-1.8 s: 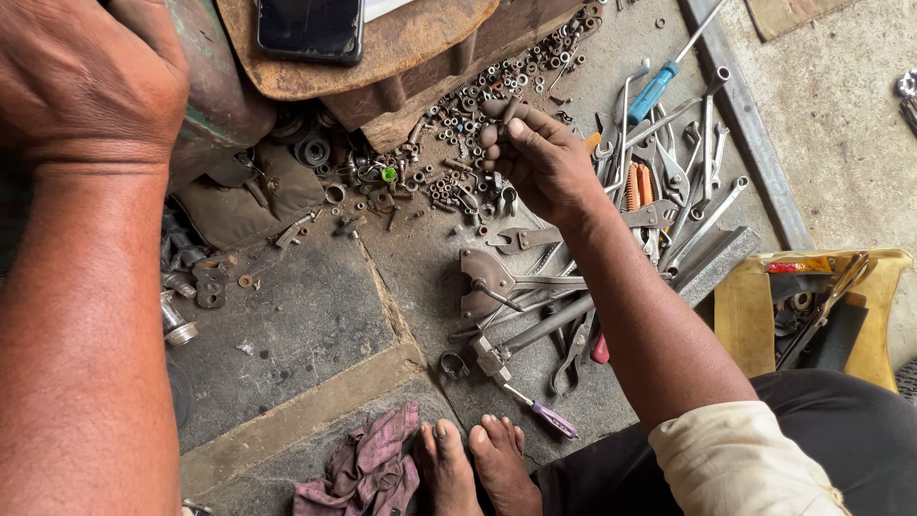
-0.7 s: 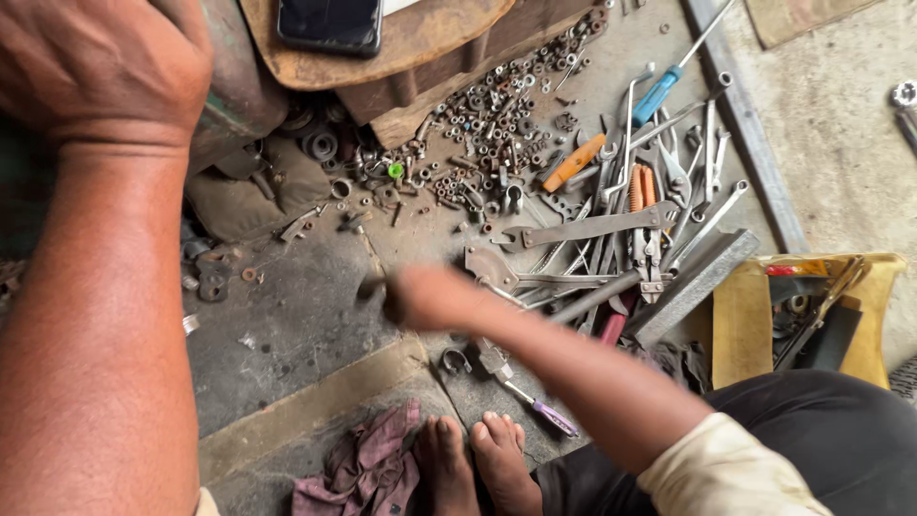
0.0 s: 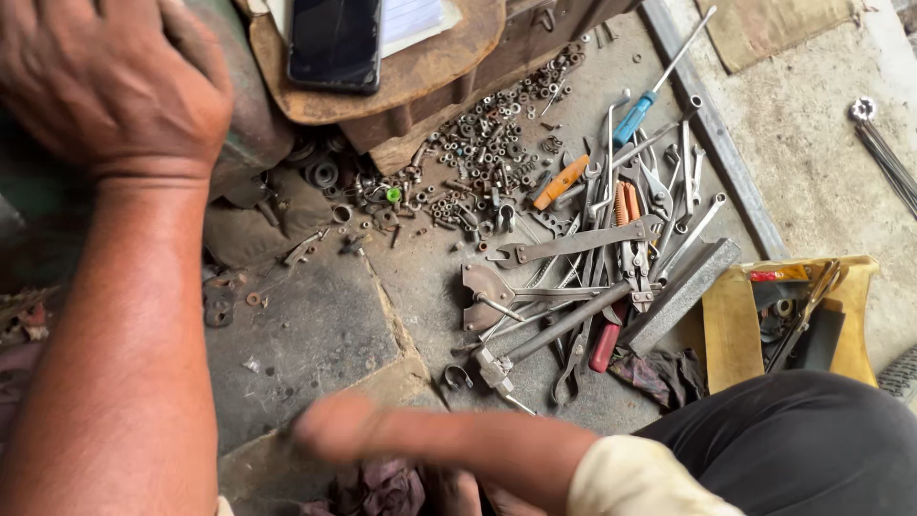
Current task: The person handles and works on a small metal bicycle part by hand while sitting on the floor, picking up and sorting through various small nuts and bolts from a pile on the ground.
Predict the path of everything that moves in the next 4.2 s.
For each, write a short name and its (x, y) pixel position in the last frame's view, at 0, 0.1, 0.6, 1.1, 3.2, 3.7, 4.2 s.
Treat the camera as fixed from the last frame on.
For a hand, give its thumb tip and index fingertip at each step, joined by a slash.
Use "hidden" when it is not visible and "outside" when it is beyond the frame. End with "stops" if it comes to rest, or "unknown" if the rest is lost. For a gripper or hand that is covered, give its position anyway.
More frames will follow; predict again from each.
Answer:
short metal pin: (299, 399) (284, 418) (229, 490) stops
pile of small nuts and bolts: (483, 148) (483, 148) (483, 148) (483, 148) (456, 162) (454, 170) (454, 170)
left hand: (155, 42)/(131, 25) (156, 41)/(122, 33) (176, 49)/(141, 45) (177, 49)/(132, 32) unknown
right hand: (309, 452)/(316, 445) (412, 309)/(414, 304) (546, 149)/(566, 140) (555, 126)/(556, 123) (445, 194)/(451, 158) (440, 239)/(440, 198) (476, 228)/(464, 196)

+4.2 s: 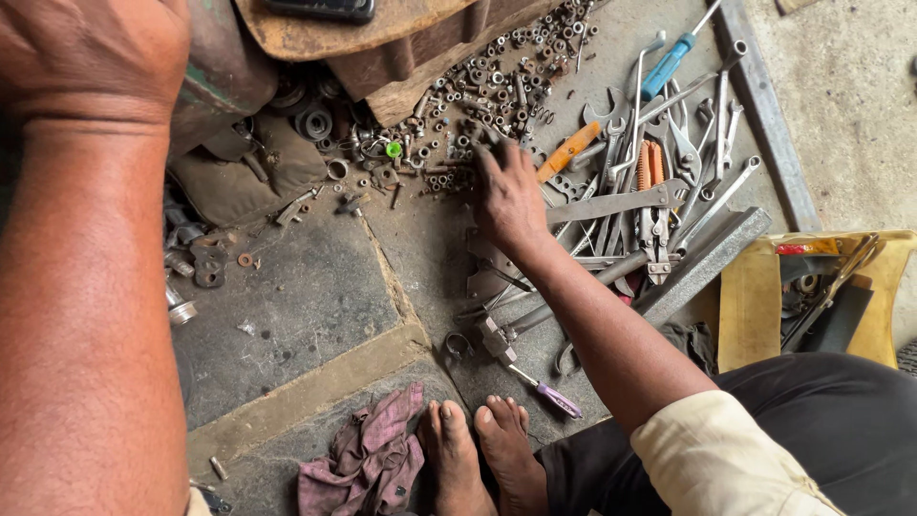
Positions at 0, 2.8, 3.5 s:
flat orange tool: (569, 151) (556, 190) hidden
right hand: (498, 184)/(488, 146) (567, 156)/(565, 142) (557, 132)/(577, 102)

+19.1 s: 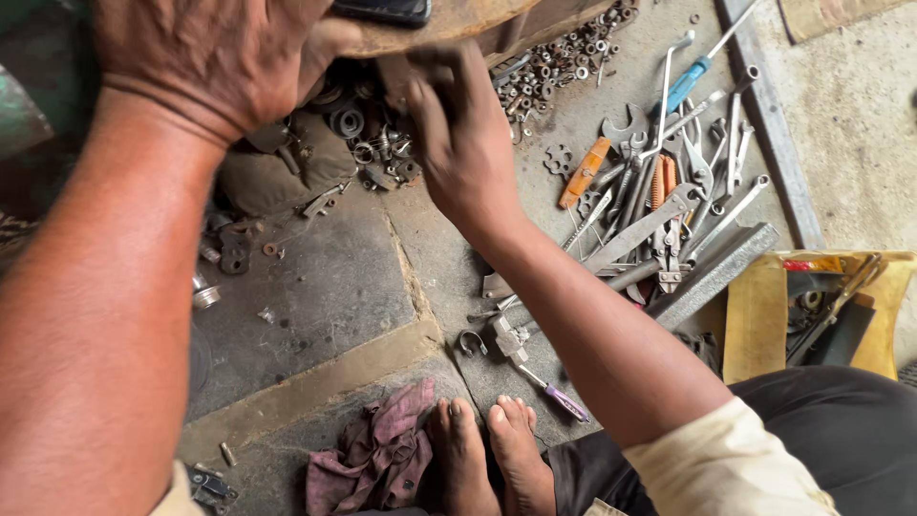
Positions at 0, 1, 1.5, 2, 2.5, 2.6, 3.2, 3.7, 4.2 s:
small thin bolt: hidden hidden hidden (523, 135) (619, 48) (636, 31) (618, 53) (565, 83) hidden
left hand: (309, 30)/(271, 21) (307, 18)/(306, 4) (296, 13)/outside (327, 41)/outside (330, 36)/outside (328, 36)/outside (330, 37)/outside (326, 29)/outside (331, 26)/outside
right hand: (420, 104)/(420, 81) (373, 5)/outside outside/(348, 4) (531, 138)/(526, 135) (615, 43)/(612, 33) (634, 31)/(634, 20) (627, 51)/(632, 44) (573, 84)/(563, 74) (561, 69)/(558, 62)

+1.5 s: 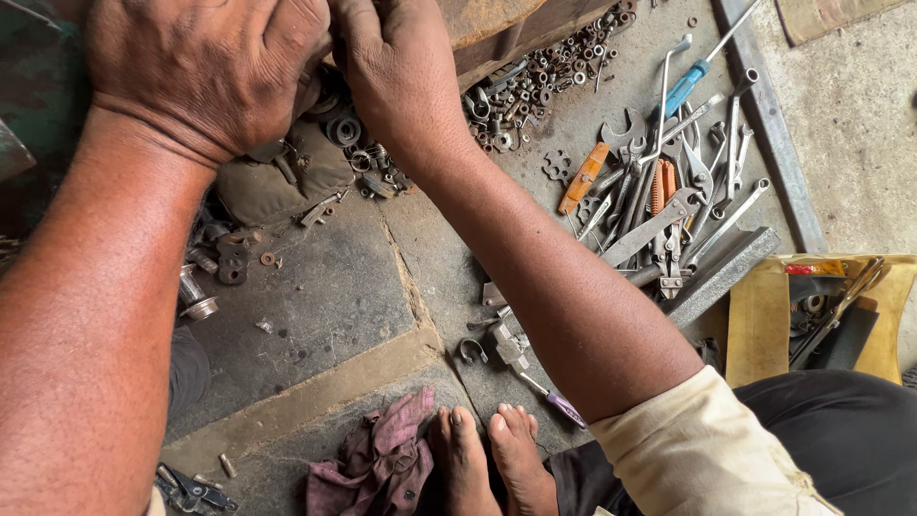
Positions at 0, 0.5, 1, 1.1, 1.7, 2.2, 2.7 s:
small thin bolt: hidden (517, 132) (613, 38) (631, 20) (613, 43) (559, 77) hidden
left hand: (273, 19)/outside (308, 46)/outside (311, 41)/outside (309, 40)/outside (311, 41)/outside (306, 33)/outside (311, 30)/outside
right hand: outside/(329, 6) (526, 135)/(520, 132) (610, 33)/(606, 23) (629, 20)/(628, 8) (622, 41)/(627, 34) (568, 78)/(557, 67) (555, 62)/(551, 55)

